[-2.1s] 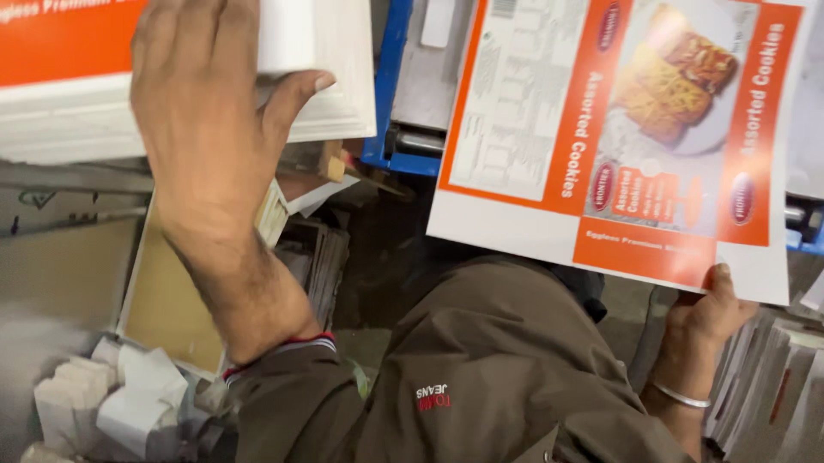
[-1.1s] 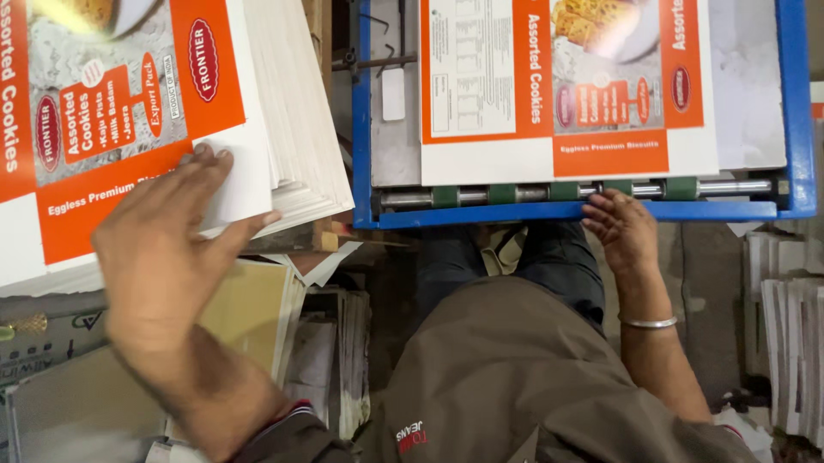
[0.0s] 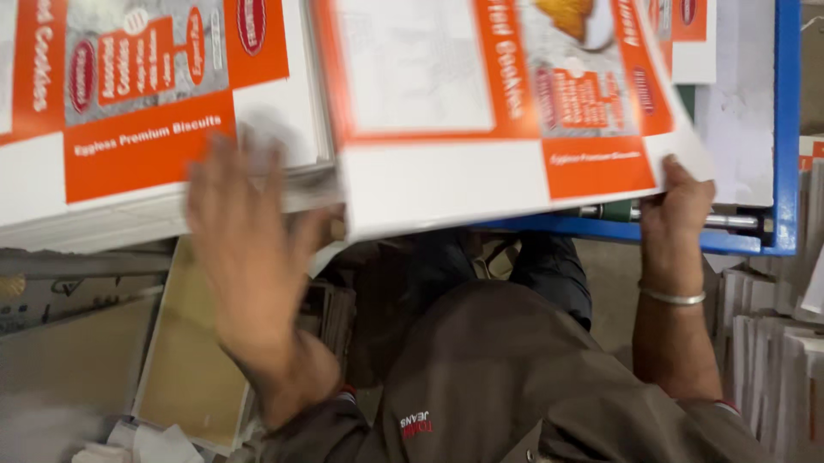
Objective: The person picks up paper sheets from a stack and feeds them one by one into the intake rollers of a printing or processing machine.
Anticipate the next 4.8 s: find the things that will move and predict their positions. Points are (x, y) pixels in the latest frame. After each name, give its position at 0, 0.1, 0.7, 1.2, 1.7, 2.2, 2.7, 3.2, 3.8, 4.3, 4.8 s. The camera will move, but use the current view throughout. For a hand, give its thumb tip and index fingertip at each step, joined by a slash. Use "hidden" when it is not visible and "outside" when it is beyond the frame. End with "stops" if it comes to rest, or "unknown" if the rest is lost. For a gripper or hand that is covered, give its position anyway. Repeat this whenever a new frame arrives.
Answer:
orange printed cookie box sheet: (509, 90) (570, 71) (578, 142) (586, 77) (591, 56) (591, 56) hidden hidden hidden hidden hidden
orange printed cookie box sheet: (142, 77) (136, 88) (153, 100) (156, 74) (136, 60) (312, 120) (587, 81) (572, 134) (576, 84) (577, 60) (577, 60)
orange printed cookie box sheet: hidden hidden hidden hidden (232, 124) (232, 124) (141, 109) (155, 100) (153, 87) (121, 67) (301, 140)
left hand: (334, 205)/(275, 140) (282, 171)/(228, 120) (242, 156)/(228, 129) (242, 149)/(230, 130) (167, 152)/(156, 121) (514, 243)/(502, 177) (259, 157)/(243, 116) (250, 155)/(221, 124) (236, 156)/(229, 133) (156, 148)/(146, 105) (510, 240)/(489, 168)
right hand: (672, 156)/(682, 133) (702, 162)/(727, 145) (705, 252)/(723, 226) (700, 178)/(708, 163) (602, 187)/(586, 182) (553, 161)/(540, 133) (704, 156)/(725, 135) (684, 249)/(704, 228) (676, 184)/(679, 173) (601, 181)/(583, 173) (540, 155)/(527, 128)

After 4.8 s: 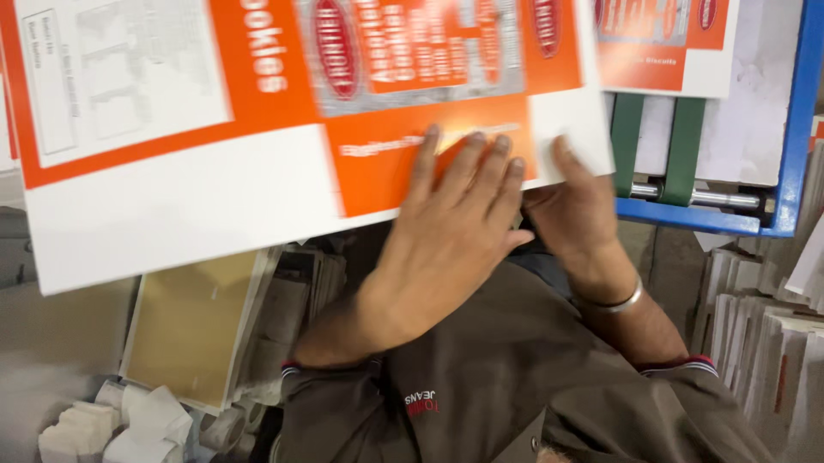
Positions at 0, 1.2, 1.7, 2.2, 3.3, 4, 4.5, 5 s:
orange printed cookie box sheet: (303, 109) (595, 114) (591, 72) (585, 53) hidden hidden hidden hidden
orange printed cookie box sheet: hidden (134, 50) (132, 56) (163, 66) (616, 99) (625, 76) (628, 50) (628, 50)
orange printed cookie box sheet: hidden hidden hidden hidden (140, 69) (134, 44) (129, 51) (267, 101)
left hand: (525, 234)/(510, 156) (218, 135)/(206, 104) (221, 127)/(213, 111) (262, 144)/(245, 77) (247, 141)/(229, 98) (223, 143)/(216, 118) (235, 176)/(210, 121) (452, 166)/(448, 109)
right hand: (560, 144)/(546, 113) (711, 239)/(732, 211) (678, 181)/(671, 171) (580, 174)/(557, 155) (715, 210)/(733, 195) (705, 205)/(725, 188) (636, 186)/(618, 181) (573, 189)/(542, 148)

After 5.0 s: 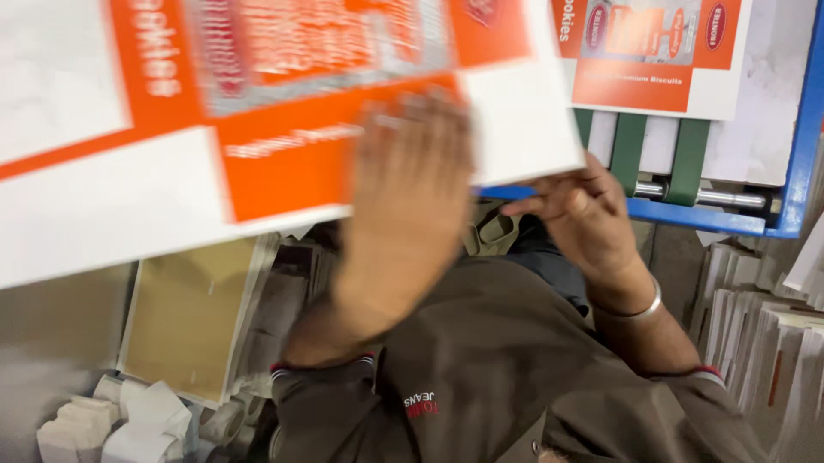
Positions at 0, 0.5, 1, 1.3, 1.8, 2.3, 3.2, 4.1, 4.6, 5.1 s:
orange printed cookie box sheet: (264, 103) (504, 97) (616, 92) (597, 119) (598, 74) (589, 64) hidden hidden hidden hidden
orange printed cookie box sheet: hidden (118, 61) (135, 71) (136, 53) (136, 55) (93, 35) (553, 75) (603, 107) (598, 72) (612, 60)
orange printed cookie box sheet: hidden hidden hidden hidden hidden (222, 67) (222, 67) (146, 64) (135, 62) (181, 118)
left hand: (452, 168)/(446, 110) (354, 195)/(298, 132) (239, 138)/(226, 112) (221, 147)/(198, 98) (227, 142)/(217, 116) (149, 122)/(128, 71) (279, 140)/(205, 78) (225, 150)/(202, 123) (233, 153)/(205, 112) (338, 160)/(329, 98)
right hand: (574, 189)/(543, 147) (689, 125)/(704, 95) (722, 207)/(747, 181) (711, 243)/(733, 219) (701, 174)/(711, 156) (606, 171)/(588, 162) (709, 146)/(735, 118) (730, 220)/(754, 193) (663, 176)/(645, 168) (602, 168)/(571, 144)

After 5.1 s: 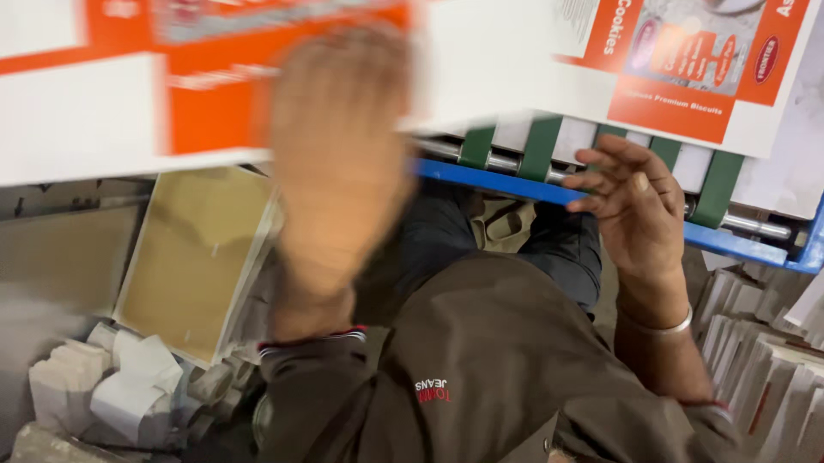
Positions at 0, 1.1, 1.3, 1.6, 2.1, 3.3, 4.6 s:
orange printed cookie box sheet: (232, 64) (656, 103) (637, 133) (640, 113) (635, 84) hidden hidden
orange printed cookie box sheet: hidden (154, 22) (175, 15) (181, 3) outside (582, 84) (634, 84)
orange printed cookie box sheet: hidden hidden hidden hidden hidden (169, 5) outside
left hand: (380, 133)/(383, 64) (285, 85)/(258, 29) (276, 99)/(265, 52) (271, 94)/(261, 62) (277, 110)/(263, 67) (332, 102)/(278, 29) (285, 96)/(278, 46)
right hand: (642, 175)/(612, 147) (753, 236)/(782, 211) (735, 272)/(766, 247) (743, 245)/(769, 220) (678, 196)/(661, 192) (743, 157)/(771, 131) (718, 186)/(719, 172)

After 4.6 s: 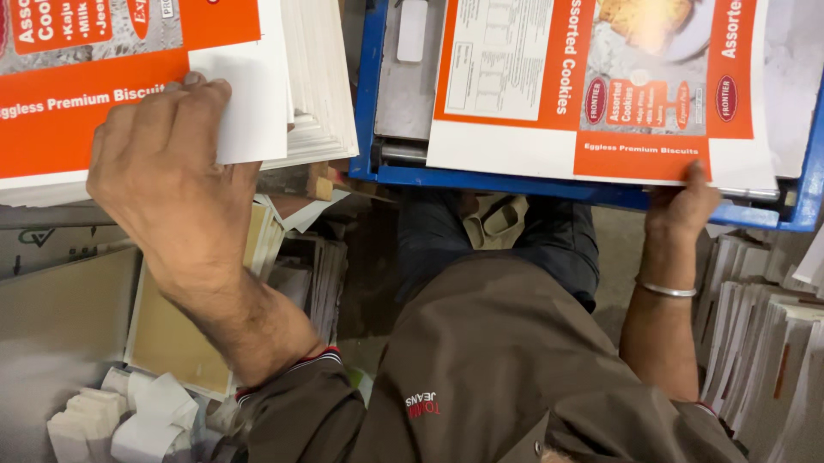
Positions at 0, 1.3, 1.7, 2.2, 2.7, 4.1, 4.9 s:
orange printed cookie box sheet: (129, 58) (559, 70) (617, 92) (611, 94) (603, 67) hidden hidden
orange printed cookie box sheet: hidden (107, 79) (126, 78) (130, 66) (130, 70) (625, 75) (615, 84)
orange printed cookie box sheet: hidden hidden hidden hidden hidden (113, 77) (126, 63)
left hand: (238, 139)/(220, 94) (286, 150)/(223, 89) (233, 144)/(213, 99) (217, 142)/(202, 117) (234, 150)/(206, 117) (232, 141)/(217, 99) (233, 140)/(221, 117)
right hand: (695, 162)/(694, 148) (718, 136)/(744, 101) (733, 203)/(757, 175) (730, 212)/(751, 184) (663, 172)/(648, 164) (739, 173)/(761, 147) (735, 188)/(751, 172)

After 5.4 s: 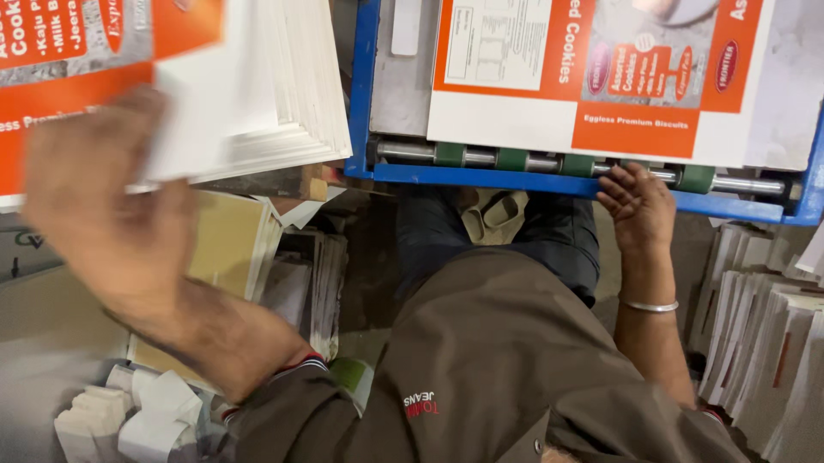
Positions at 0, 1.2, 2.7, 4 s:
orange printed cookie box sheet: (97, 64) (597, 63) (594, 48) hidden
orange printed cookie box sheet: hidden (99, 66) (144, 3) (597, 76)
left hand: (171, 151)/(145, 101) (249, 139)/(187, 76) (209, 169)/(173, 121) (211, 152)/(182, 91)
right hand: (645, 171)/(631, 167) (738, 143)/(771, 112) (637, 170)/(623, 164) (720, 149)/(750, 122)

